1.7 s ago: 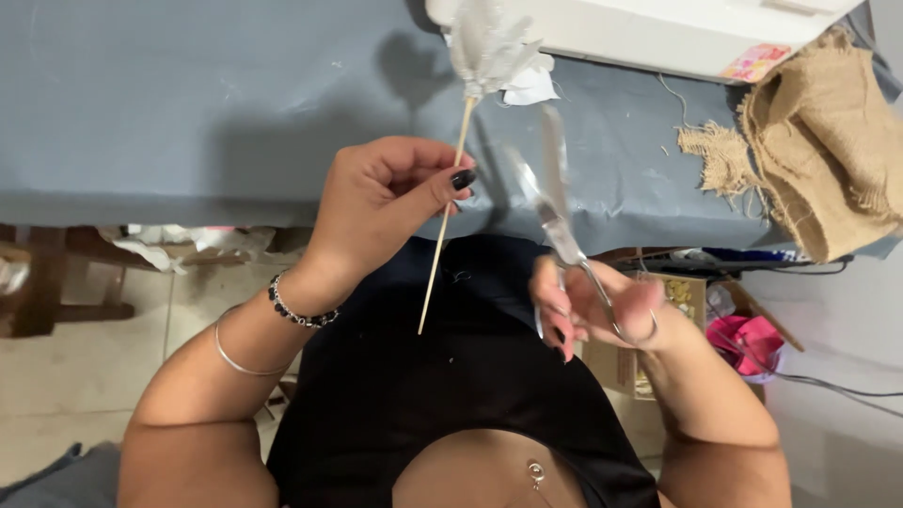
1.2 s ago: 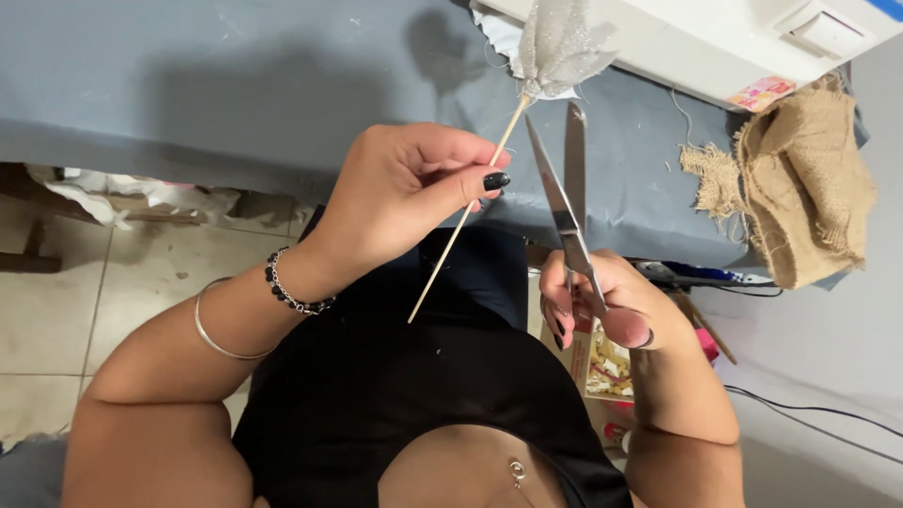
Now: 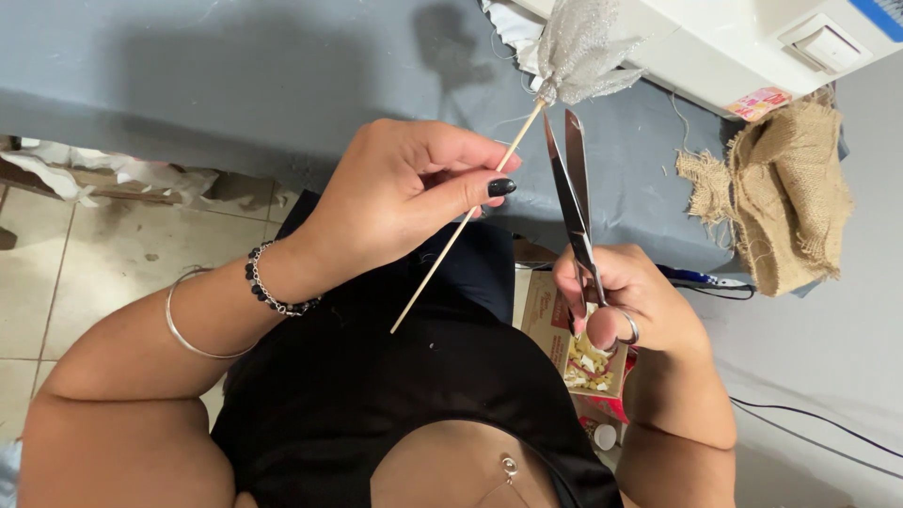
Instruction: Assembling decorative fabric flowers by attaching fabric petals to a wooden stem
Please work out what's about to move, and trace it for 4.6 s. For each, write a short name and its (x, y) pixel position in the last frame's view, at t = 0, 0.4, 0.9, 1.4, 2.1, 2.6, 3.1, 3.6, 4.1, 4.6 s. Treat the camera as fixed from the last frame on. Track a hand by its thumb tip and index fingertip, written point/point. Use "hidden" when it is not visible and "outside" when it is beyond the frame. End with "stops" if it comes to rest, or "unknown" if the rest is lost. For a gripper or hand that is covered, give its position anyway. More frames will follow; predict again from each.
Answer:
white fabric flower on a wooden stem: (557, 79) (554, 79) (564, 87) (570, 90) (441, 134) (514, 264) (532, 263) (540, 250) (490, 225) (480, 227)
metal scissors: (580, 243) (580, 242) (584, 244) (582, 239) (690, 177) (686, 184) stops
left hand: (498, 178)/(515, 172) (496, 176)/(513, 170) (495, 194)/(511, 173) (491, 185)/(511, 179) (426, 229)/(444, 213) (465, 264)/(472, 252) (477, 269)/(477, 266) (506, 292)/(520, 238) (485, 286)/(477, 267) (456, 246)/(460, 228)
right hand: (609, 330)/(583, 302) (602, 326)/(585, 301) (609, 325)/(590, 301) (594, 341)/(590, 303) (695, 195)/(702, 175) (503, 264)/(523, 261) (496, 278)/(517, 263) (510, 257)/(513, 260) (470, 263)/(472, 261) (478, 257)/(498, 238)

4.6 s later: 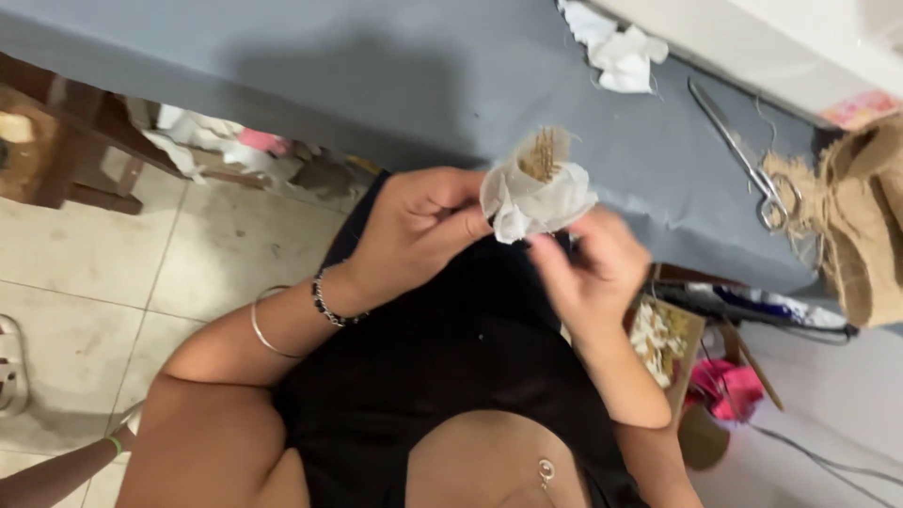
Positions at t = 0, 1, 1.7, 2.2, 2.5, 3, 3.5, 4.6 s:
white fabric flower on a wooden stem: (532, 195) (539, 220) (521, 263) (515, 289) (516, 296) (518, 290) (508, 274) (499, 267)
left hand: (506, 211)/(512, 195) (516, 229)/(531, 210) (496, 256)/(516, 245) (496, 287)/(509, 278) (497, 298)/(513, 286) (498, 282)/(514, 273) (492, 270)/(508, 252) (495, 271)/(506, 252)
right hand: (529, 234)/(550, 217) (552, 243)/(558, 251) (555, 256)/(546, 238) (540, 276)/(551, 282) (539, 276)/(547, 286) (546, 274)/(541, 273) (516, 311)/(537, 294) (521, 273)/(513, 262)

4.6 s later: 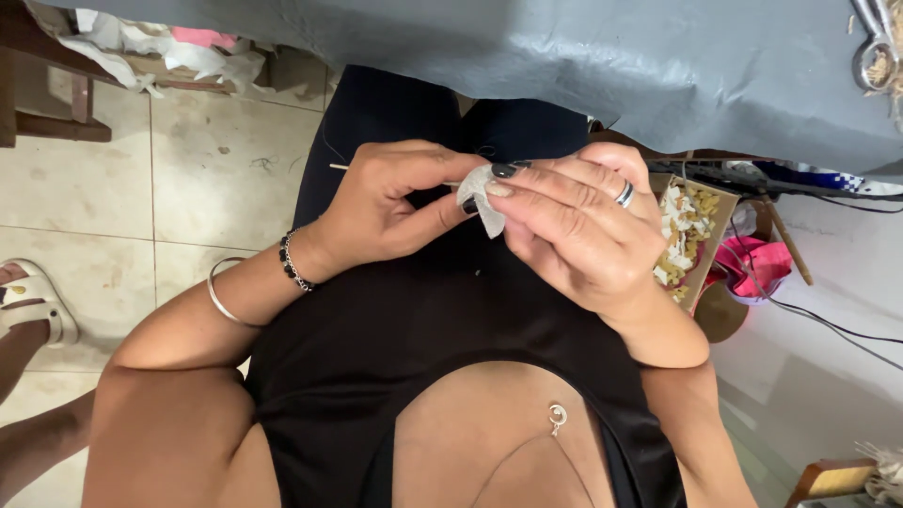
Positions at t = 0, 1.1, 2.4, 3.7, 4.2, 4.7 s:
white fabric flower on a wooden stem: (481, 196) (487, 237) (493, 259) (472, 253) (489, 236) (499, 244)
left hand: (479, 199)/(493, 173) (467, 227)/(494, 211) (470, 242)/(503, 226) (466, 223)/(492, 210) (469, 210)/(496, 194) (472, 227)/(484, 205)
right hand: (508, 206)/(498, 191) (518, 236)/(511, 214) (528, 223)/(526, 200) (514, 231)/(519, 236) (532, 207)/(539, 211) (527, 220)/(528, 193)

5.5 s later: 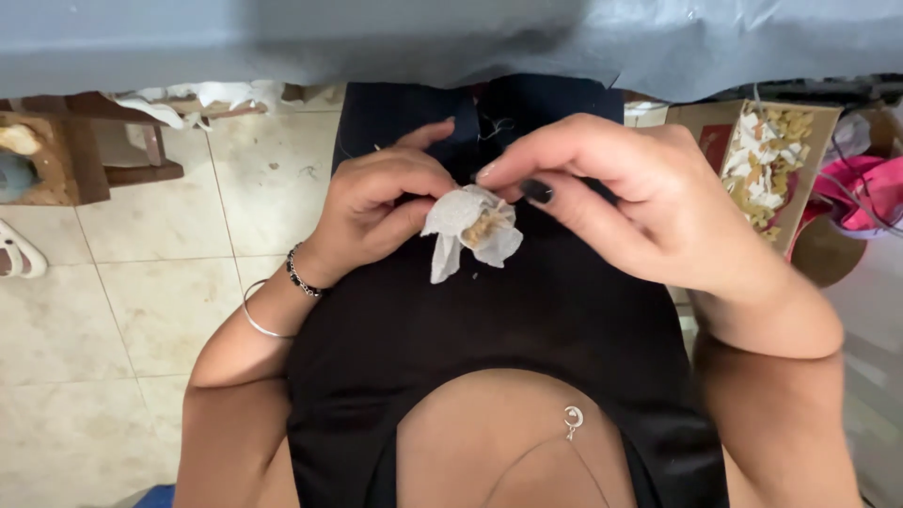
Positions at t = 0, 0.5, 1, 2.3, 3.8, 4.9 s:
white fabric flower on a wooden stem: (470, 227) (456, 189) (466, 162) (457, 66) (448, 58) outside
left hand: (442, 209)/(456, 197) (439, 197)/(461, 166) (441, 183)/(455, 188) (425, 110)/(436, 156) (419, 123)/(469, 122) outside
right hand: (542, 175)/(498, 168) (509, 197)/(513, 185) (530, 180)/(538, 151) (462, 133)/(500, 111) (498, 124)/(522, 111) outside

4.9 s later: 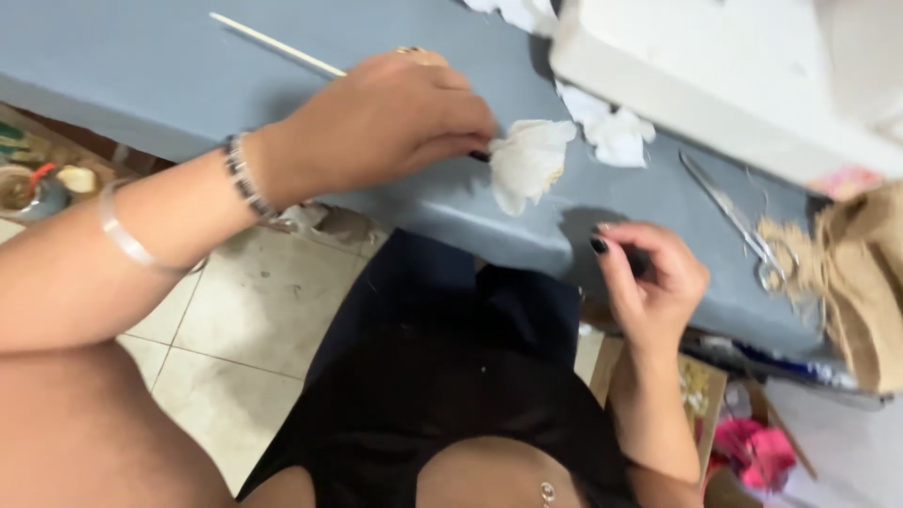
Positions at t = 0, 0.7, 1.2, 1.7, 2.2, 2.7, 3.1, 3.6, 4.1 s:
white fabric flower on a wooden stem: (515, 159) (425, 71) (421, 74) (421, 74) (421, 74) (221, 55) outside (17, 57) (452, 115)
left hand: (489, 144)/(482, 138) (375, 68)/(398, 69) (345, 58)/(368, 30) (151, 208)/(163, 239) (267, 151)/(305, 131) unknown
right hand: (607, 239)/(610, 236) (611, 238)/(610, 230) (617, 238)/(618, 229) (630, 215)/(620, 216) (508, 209)/(519, 213) (496, 227)/(502, 234) (504, 218)/(508, 227) (498, 211)/(503, 217) (498, 225)/(505, 233)

